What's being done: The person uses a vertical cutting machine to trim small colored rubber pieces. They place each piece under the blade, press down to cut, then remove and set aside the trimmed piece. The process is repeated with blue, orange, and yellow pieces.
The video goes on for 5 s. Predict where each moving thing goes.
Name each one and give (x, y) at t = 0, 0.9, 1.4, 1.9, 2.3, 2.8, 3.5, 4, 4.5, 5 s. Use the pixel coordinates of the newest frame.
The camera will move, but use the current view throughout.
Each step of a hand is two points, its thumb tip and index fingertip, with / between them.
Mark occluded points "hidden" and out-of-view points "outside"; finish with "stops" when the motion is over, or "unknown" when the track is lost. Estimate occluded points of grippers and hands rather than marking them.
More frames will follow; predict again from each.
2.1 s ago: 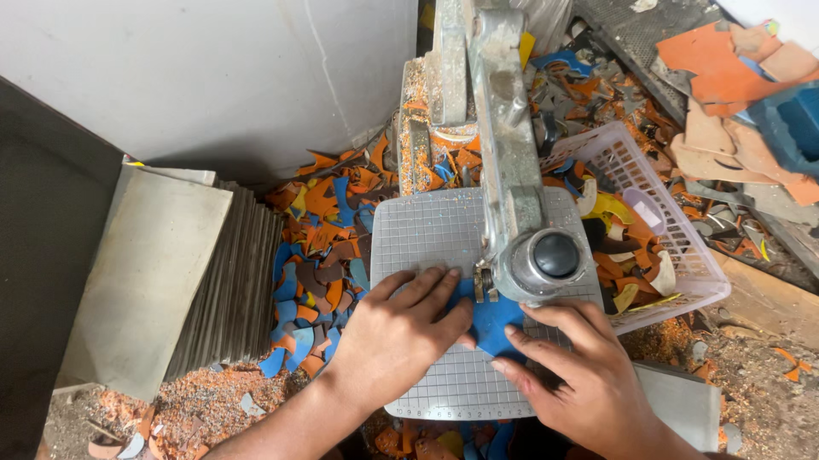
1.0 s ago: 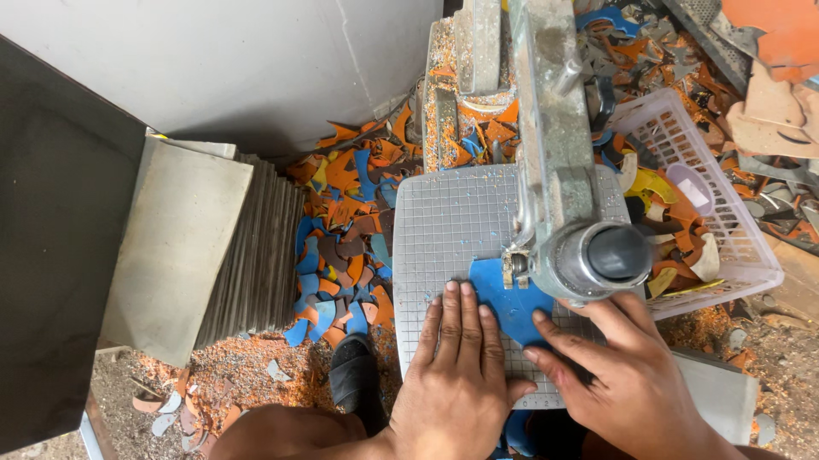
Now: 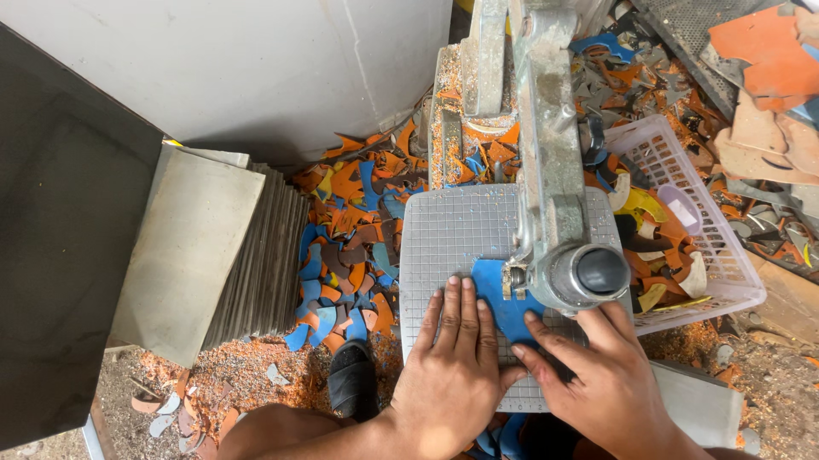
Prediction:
blue rubber piece: (507, 300) (499, 284) (505, 281) (502, 277) (501, 274) (502, 268) (502, 260) (501, 257) (501, 251) (502, 245)
left hand: (521, 374)/(479, 305) (510, 358)/(474, 285) (526, 361)/(476, 297) (526, 334)/(480, 297) (523, 331)/(481, 290) (513, 330)/(478, 285) (504, 320)/(481, 278) (501, 313)/(479, 276) (496, 303)/(490, 256) (496, 301)/(496, 245)
right hand: (526, 354)/(531, 318) (512, 342)/(518, 306) (557, 307)/(549, 289) (568, 290)/(544, 285) (568, 292)/(550, 273) (556, 290)/(539, 280) (546, 290)/(538, 283) (548, 290)/(534, 284) (548, 294)/(532, 279) (549, 291)/(533, 275)

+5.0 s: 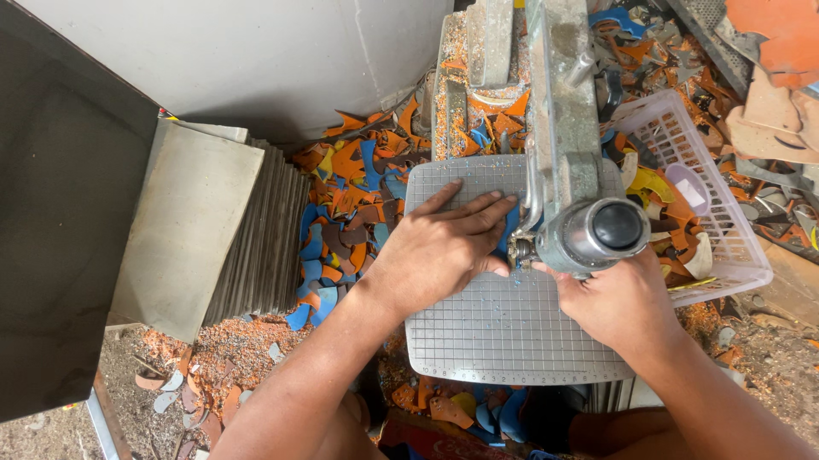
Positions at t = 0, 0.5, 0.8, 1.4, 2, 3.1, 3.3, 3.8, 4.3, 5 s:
blue rubber piece: (511, 221) (501, 194) (444, 220) hidden hidden hidden hidden hidden hidden hidden
curved orange rubber piece: hidden hidden hidden hidden hidden (516, 326) (518, 326) (508, 334) (507, 321) (515, 309)
left hand: (504, 278)/(504, 222) (480, 247)/(485, 215) (435, 248)/(420, 197) (388, 387)/(391, 379) (447, 401)/(456, 378) (504, 365)/(483, 307) (498, 354)/(480, 293) (474, 390)/(486, 367) (492, 351)/(474, 305) (504, 337)/(479, 300)
right hand: (558, 269)/(541, 253) (553, 255)/(557, 236) (572, 290)/(578, 278) (690, 219)/(702, 203) (685, 245)/(699, 229) (547, 385)/(546, 335) (537, 380)/(546, 335) (579, 348)/(536, 330) (548, 376)/(528, 334) (578, 349)/(540, 318)

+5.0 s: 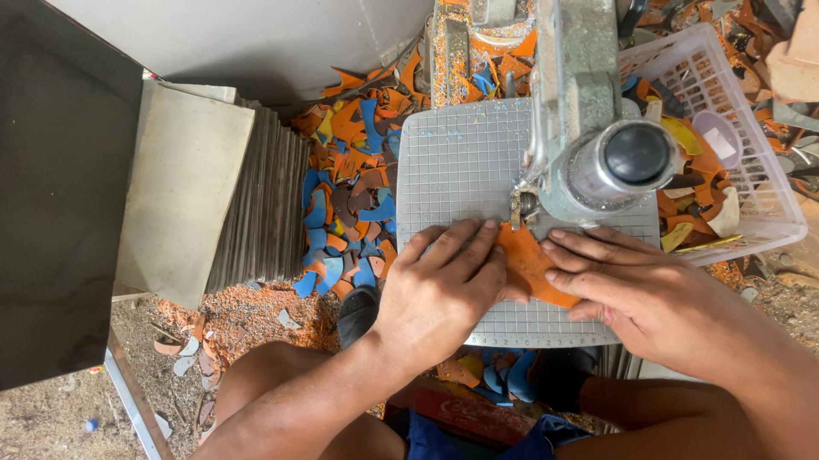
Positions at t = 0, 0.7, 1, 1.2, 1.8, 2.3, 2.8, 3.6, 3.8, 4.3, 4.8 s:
curved orange rubber piece: (530, 266) (537, 263) (538, 262) (536, 259) (529, 251) (529, 249) (523, 247) (516, 236) (516, 231) (516, 224) (515, 216)
left hand: (518, 295)/(491, 257) (526, 290)/(493, 272) (520, 284)/(496, 268) (524, 283)/(491, 266) (508, 265)/(486, 242) (506, 264)/(482, 234) (499, 261)/(480, 225) (556, 285)/(492, 277) (554, 280)/(492, 267) (550, 281)/(489, 259) (546, 277)/(486, 249)
right hand: (597, 308)/(557, 276) (591, 317)/(572, 283) (594, 313)/(570, 287) (599, 302)/(573, 281) (584, 293)/(555, 267) (558, 299)/(566, 235) (544, 300)/(569, 231) (570, 255)/(553, 218) (569, 255)/(551, 216) (577, 253)/(558, 221) (570, 244)/(573, 234)

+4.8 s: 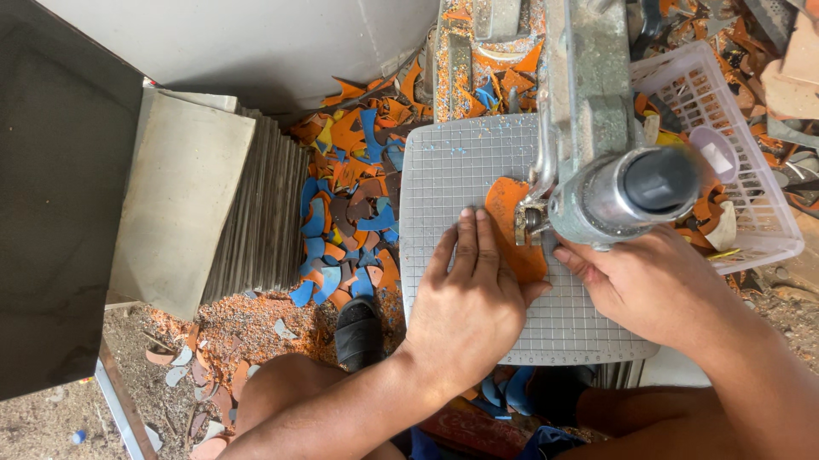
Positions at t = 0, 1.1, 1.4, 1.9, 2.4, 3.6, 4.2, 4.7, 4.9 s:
curved orange rubber piece: (513, 230) (514, 213) (514, 210) (515, 204) (515, 196) hidden hidden hidden hidden
tapered orange rubber piece: hidden hidden hidden hidden hidden hidden hidden (531, 424) outside
left hand: (543, 291)/(484, 262) (526, 276)/(485, 234) (517, 272)/(492, 222) (509, 261)/(500, 199) (508, 250)/(512, 178) (403, 350)/(400, 322) (460, 349)/(459, 334) (495, 391)/(500, 385) (509, 395)/(517, 387)
right hand: (567, 258)/(570, 248) (566, 258)/(568, 246) (567, 263)/(567, 253) (561, 260)/(563, 244) (560, 260)/(562, 240) (676, 195)/(716, 147) (693, 228)/(741, 201) (681, 230)/(726, 190) (662, 247)/(701, 201)

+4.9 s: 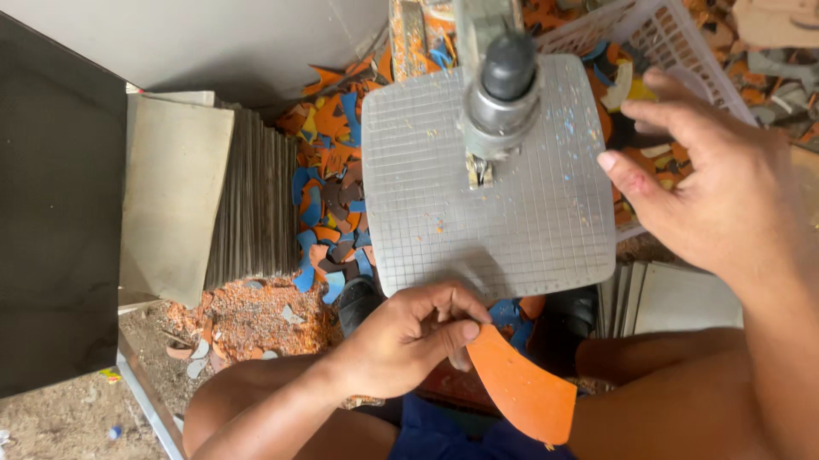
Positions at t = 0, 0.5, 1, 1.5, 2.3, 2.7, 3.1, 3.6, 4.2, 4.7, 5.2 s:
tapered orange rubber piece: (525, 390) (451, 233) (466, 236) (487, 226) (486, 223) (489, 223) (494, 223) (492, 218) (487, 210) (483, 204) (482, 199)
left hand: (476, 328)/(485, 322) (450, 306)/(453, 274) (465, 281)/(449, 204) (488, 259)/(451, 209) (529, 265)/(445, 203) (532, 258)/(447, 205) (536, 250)/(455, 204) (533, 248)/(452, 199) (524, 244)/(449, 189) (512, 246)/(444, 181) (506, 247)/(445, 166)
right hand: (608, 161)/(640, 106) (604, 168)/(626, 115) (534, 274)/(547, 211) (538, 273)/(526, 234) (569, 261)/(541, 245) (561, 263)/(534, 233) (577, 257)/(538, 231) (574, 252)/(540, 228) (564, 252)/(535, 223) (559, 253)/(521, 221) (556, 254)/(517, 213)

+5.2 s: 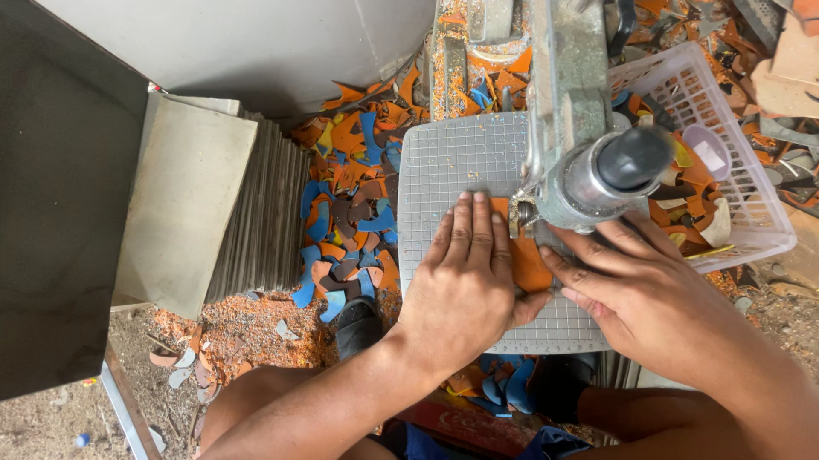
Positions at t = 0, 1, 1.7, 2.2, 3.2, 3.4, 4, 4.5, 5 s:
tapered orange rubber piece: (522, 247) (518, 236) (513, 231) (505, 222) (512, 209) (513, 206) (511, 199) (511, 195) (513, 184)
left hand: (545, 298)/(491, 212) (535, 292)/(492, 201) (520, 291)/(497, 189) (529, 287)/(481, 227) (521, 262)/(493, 220) (517, 258)/(492, 215) (509, 254)/(494, 215) (505, 246)/(505, 193) (510, 239)/(522, 181)
right hand: (589, 307)/(554, 263) (574, 297)/(548, 236) (574, 296)/(545, 232) (565, 288)/(546, 234) (567, 285)/(550, 232) (568, 287)/(548, 230) (563, 284)/(552, 225) (567, 290)/(556, 228) (559, 281)/(557, 221)

